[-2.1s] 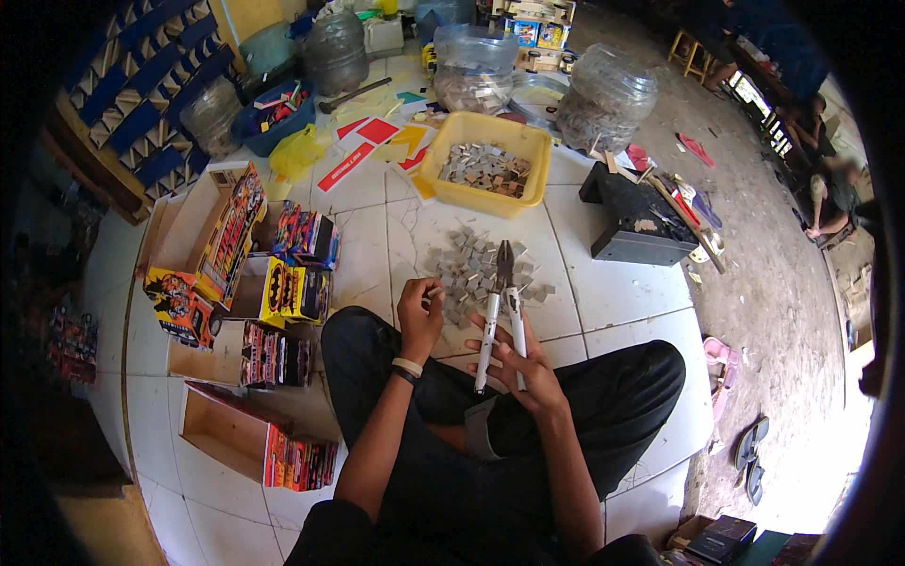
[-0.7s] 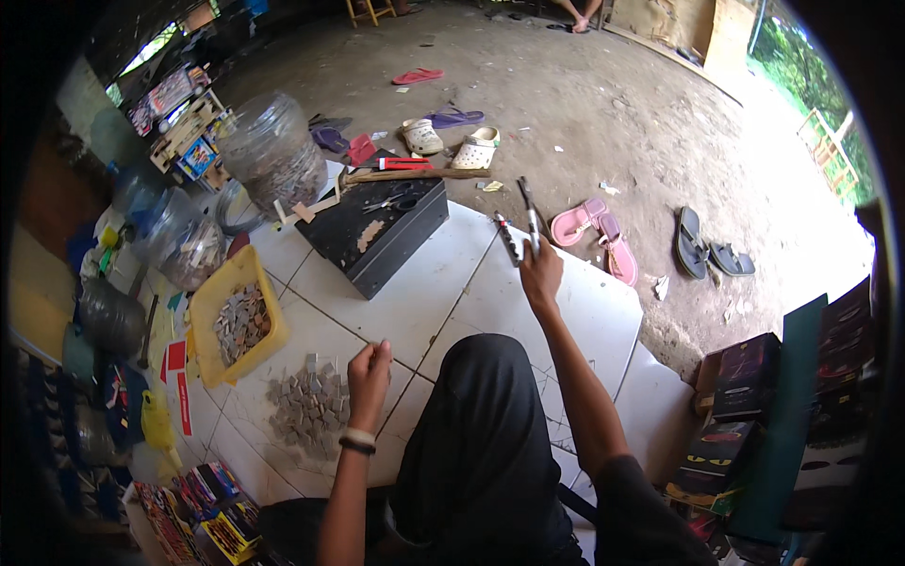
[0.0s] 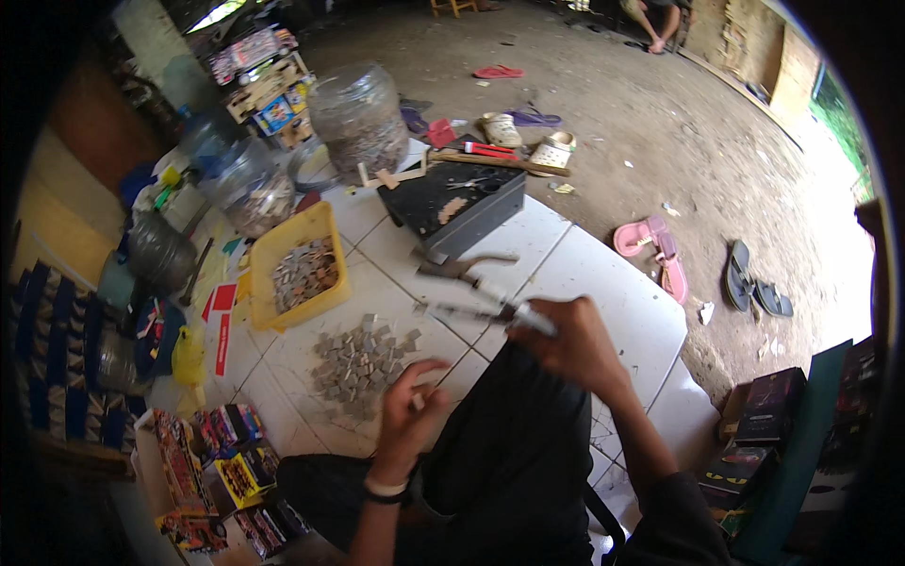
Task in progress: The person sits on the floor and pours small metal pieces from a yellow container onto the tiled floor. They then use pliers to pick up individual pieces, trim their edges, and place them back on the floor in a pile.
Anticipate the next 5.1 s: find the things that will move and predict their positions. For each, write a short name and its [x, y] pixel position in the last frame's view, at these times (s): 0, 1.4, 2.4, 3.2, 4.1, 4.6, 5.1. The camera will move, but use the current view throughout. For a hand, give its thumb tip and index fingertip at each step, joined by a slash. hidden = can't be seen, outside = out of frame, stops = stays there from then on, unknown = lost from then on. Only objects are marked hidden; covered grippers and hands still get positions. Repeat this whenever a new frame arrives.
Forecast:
pliers with worn white handles: [488, 294] [463, 421] [802, 318] [787, 325] [730, 253] [458, 252] [422, 328]
left hand: [439, 387]/[441, 380] [357, 423]/[389, 408] [350, 463]/[348, 450] [349, 469]/[346, 455] stops
right hand: [519, 333]/[527, 322] [448, 459]/[462, 476] [788, 342]/[767, 351] [762, 346]/[747, 361] [706, 303]/[690, 277] [447, 333]/[411, 245] [385, 368]/[381, 373]

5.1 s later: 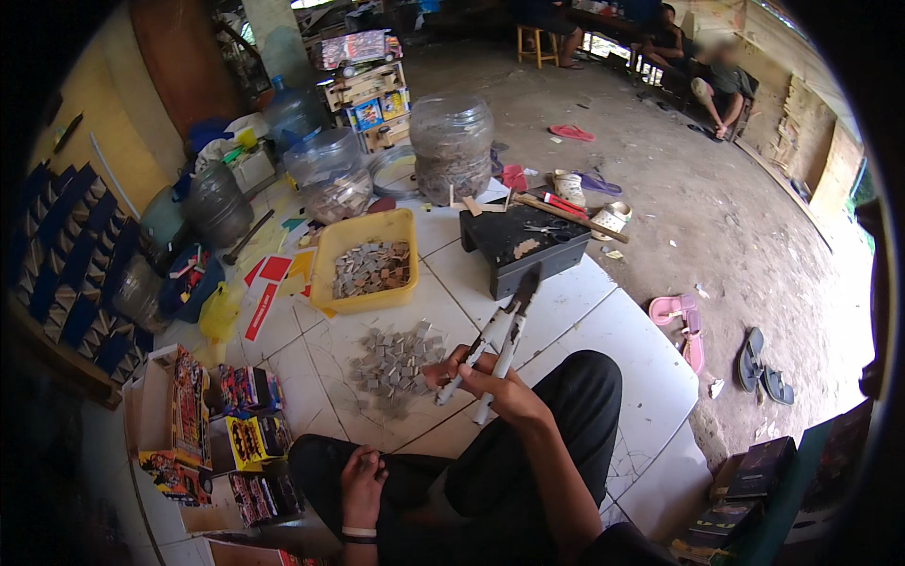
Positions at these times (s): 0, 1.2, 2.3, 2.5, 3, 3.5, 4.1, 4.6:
pliers with worn white handles: [499, 337] [429, 377] [405, 421] [404, 421] [401, 421] [398, 422] [395, 424] [382, 425]
small grey square piece with pin: hidden [351, 418] [359, 401] [358, 400] [356, 402] stops
left hand: [374, 456]/[371, 450] [361, 413]/[356, 407] [361, 403]/[353, 389] [360, 403]/[354, 389] [361, 402]/[354, 388] [360, 403]/[354, 390] [355, 403]/[347, 390] [349, 405]/[345, 398]
right hand: [460, 363]/[449, 368] [432, 406]/[427, 414] [438, 449]/[416, 425] [436, 449]/[416, 425] [432, 449]/[412, 421] [427, 452]/[406, 417] [419, 459]/[396, 415] [431, 462]/[392, 422]

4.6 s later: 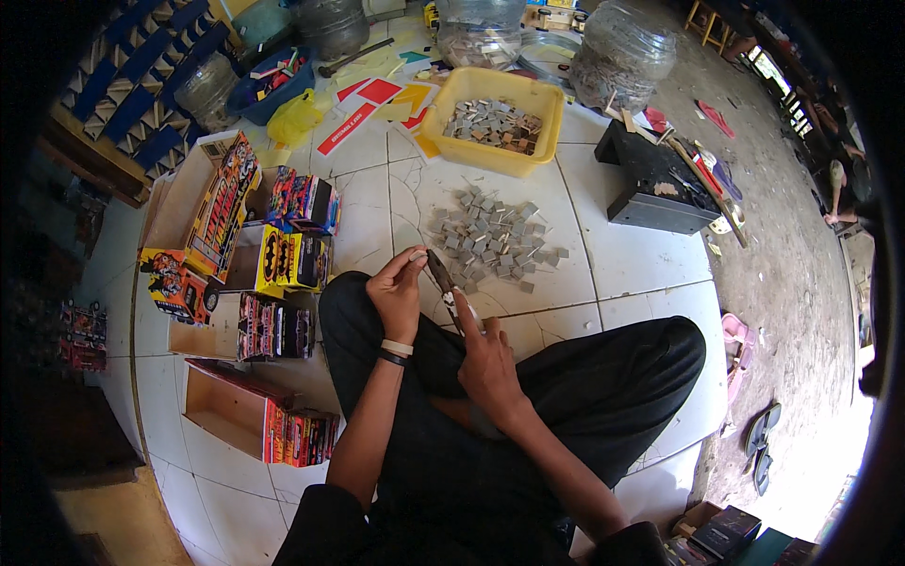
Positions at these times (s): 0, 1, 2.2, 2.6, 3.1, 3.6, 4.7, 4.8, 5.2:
pliers with worn white handles: [448, 293] [453, 297] [446, 312] [448, 308] [463, 297] [458, 300] [456, 304] [457, 302] [469, 287]
small grey square piece with pin: [421, 255] [410, 256] [399, 250] [406, 243] [426, 252] [422, 255] [425, 255] [428, 257] [426, 245]
left hand: [420, 256]/[419, 246] [405, 246]/[409, 242] [405, 250]/[416, 244] [398, 249]/[407, 243] [424, 257]/[424, 245] [422, 258]/[422, 248] [423, 260]/[424, 248] [423, 260]/[424, 249] [422, 251]/[419, 240]
right hand: [480, 355]/[462, 295] [471, 342]/[463, 292] [451, 353]/[450, 301] [452, 351]/[454, 302] [465, 337]/[472, 288] [459, 340]/[464, 293] [447, 352]/[449, 342] [443, 352]/[451, 352] [459, 327]/[473, 331]

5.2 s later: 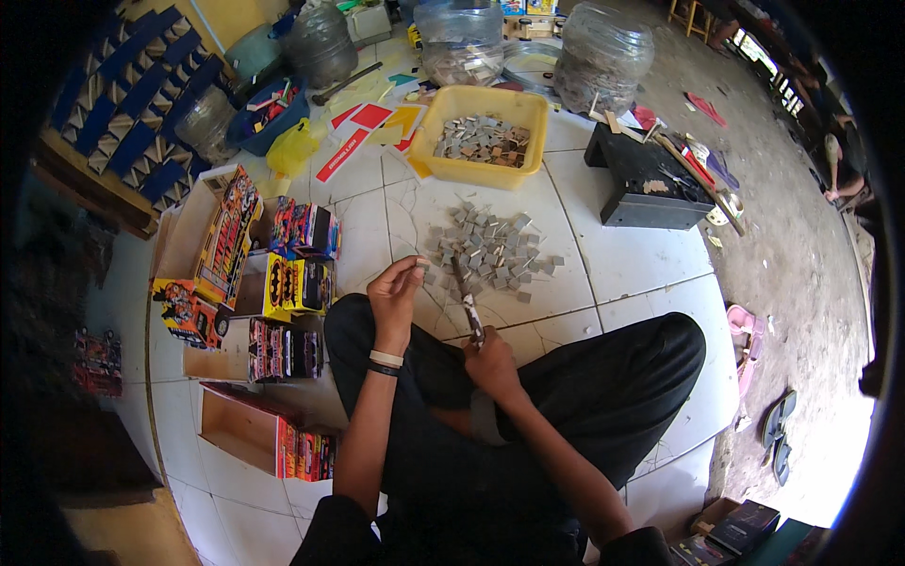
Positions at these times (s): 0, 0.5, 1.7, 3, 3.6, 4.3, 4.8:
pliers with worn white handles: [468, 301] [583, 287] [636, 282] [612, 273] [573, 262] [477, 298] [473, 299]
small grey square piece with pin: [423, 263] hidden hidden hidden hidden [388, 250] [388, 250]
small grey square piece with pin: hidden hidden hidden hidden [450, 264] [414, 276] [425, 264]
pile of small grey metal pieces: [489, 249] [489, 249] [554, 267] [566, 269] stops
left hand: [419, 270]/[416, 259] [395, 249]/[391, 255] [516, 301]/[503, 247] [502, 281]/[506, 247] [461, 263]/[458, 257] [430, 266]/[427, 258] [427, 262]/[430, 253]
right hand: [461, 340]/[475, 344] [562, 295]/[563, 293] [622, 290]/[625, 276] [594, 289]/[594, 274] [555, 292]/[557, 277] [486, 340]/[487, 301] [492, 335]/[489, 292]

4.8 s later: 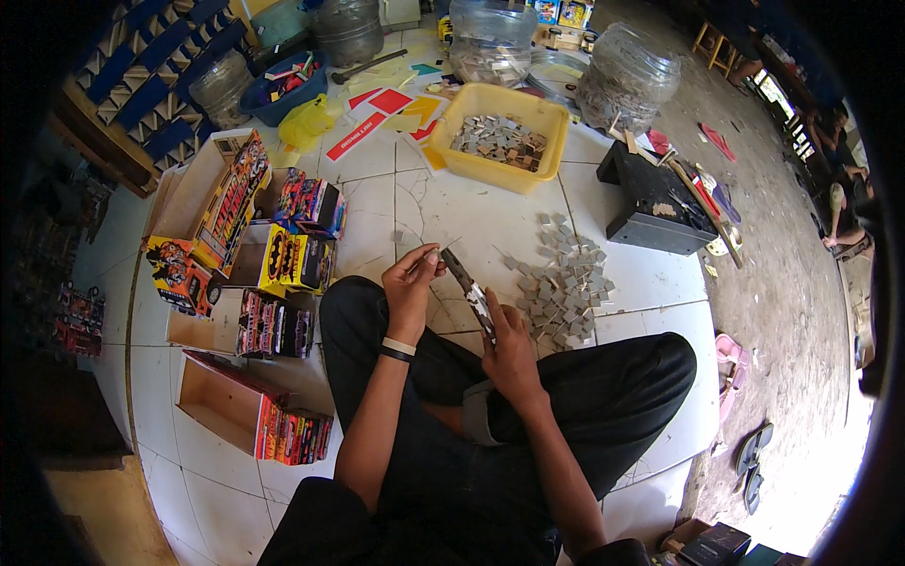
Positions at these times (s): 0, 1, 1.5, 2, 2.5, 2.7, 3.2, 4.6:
pliers with worn white handles: [475, 296] [467, 307] [476, 301] [473, 302] [470, 302] [470, 303] [465, 314] [467, 306]
small grey square piece with pin: [431, 255] [429, 266] [412, 263] [421, 276] [421, 274] [421, 275] [433, 253] [431, 255]
right hand: [489, 334]/[492, 291] [481, 343]/[479, 299] [477, 338]/[481, 302] [470, 338]/[470, 326] [469, 338]/[470, 319] [468, 337]/[469, 318] [462, 345]/[467, 310] [471, 345]/[474, 300]

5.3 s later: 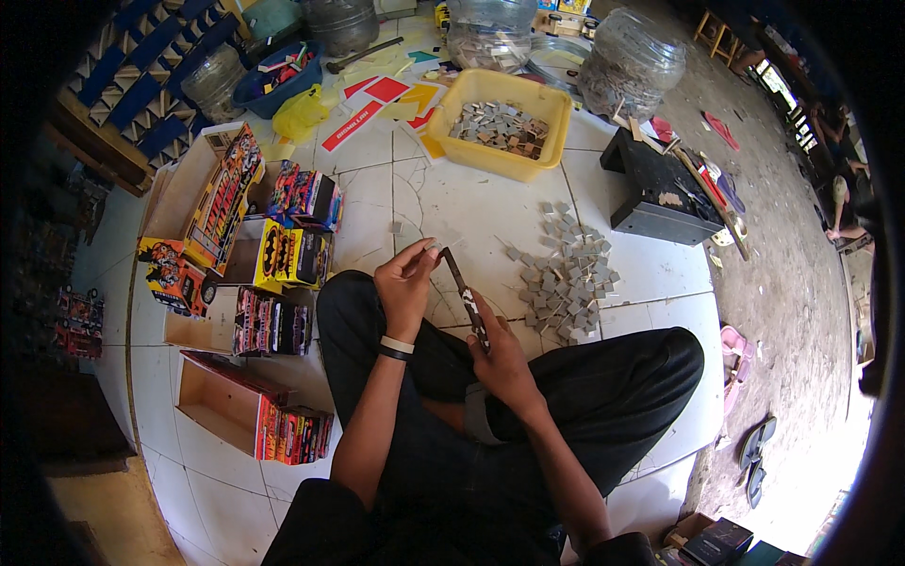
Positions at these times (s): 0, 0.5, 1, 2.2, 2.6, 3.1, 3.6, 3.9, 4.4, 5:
pliers with worn white handles: [468, 299] [448, 311] [467, 307] [449, 311] [451, 306] [457, 308] [451, 309] [452, 312] [460, 314] [466, 306]
small grey square piece with pin: [434, 248] [445, 258] [424, 247] [417, 244] [418, 242] [419, 243] [413, 245] [416, 246] [427, 248] [418, 249]
left hand: [433, 249]/[430, 239] [443, 256]/[439, 245] [424, 247]/[422, 242] [408, 250]/[417, 242] [411, 252]/[423, 242] [419, 250]/[417, 240] [415, 254]/[412, 243] [416, 254]/[419, 243] [424, 262]/[426, 239] [413, 254]/[414, 242]
right hand: [473, 340]/[477, 291] [468, 350]/[459, 301] [488, 347]/[480, 299] [460, 358]/[452, 302] [462, 357]/[450, 302] [478, 347]/[451, 298] [469, 345]/[447, 303] [472, 343]/[443, 313] [484, 352]/[450, 324] [497, 355]/[456, 303]

